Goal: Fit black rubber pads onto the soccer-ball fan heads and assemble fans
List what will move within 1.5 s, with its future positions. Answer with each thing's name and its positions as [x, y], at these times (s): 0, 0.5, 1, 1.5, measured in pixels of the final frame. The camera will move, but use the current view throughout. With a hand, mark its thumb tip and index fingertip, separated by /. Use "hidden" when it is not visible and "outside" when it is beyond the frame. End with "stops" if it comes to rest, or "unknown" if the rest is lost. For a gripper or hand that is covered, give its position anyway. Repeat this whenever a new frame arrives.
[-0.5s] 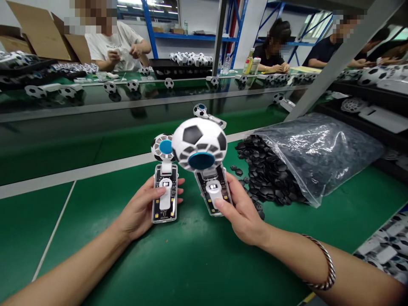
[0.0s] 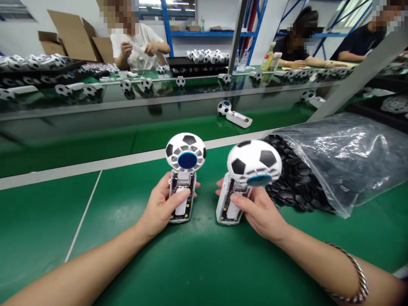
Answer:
soccer-ball handheld fan: [244, 180] [241, 193] [238, 189] [241, 186]
left hand: [190, 190]/[189, 178] [191, 198]/[193, 182] [187, 191]/[189, 182] [187, 186]/[190, 180]
right hand: [233, 196]/[228, 180] [231, 204]/[216, 191] [228, 201]/[218, 189] [232, 196]/[223, 184]

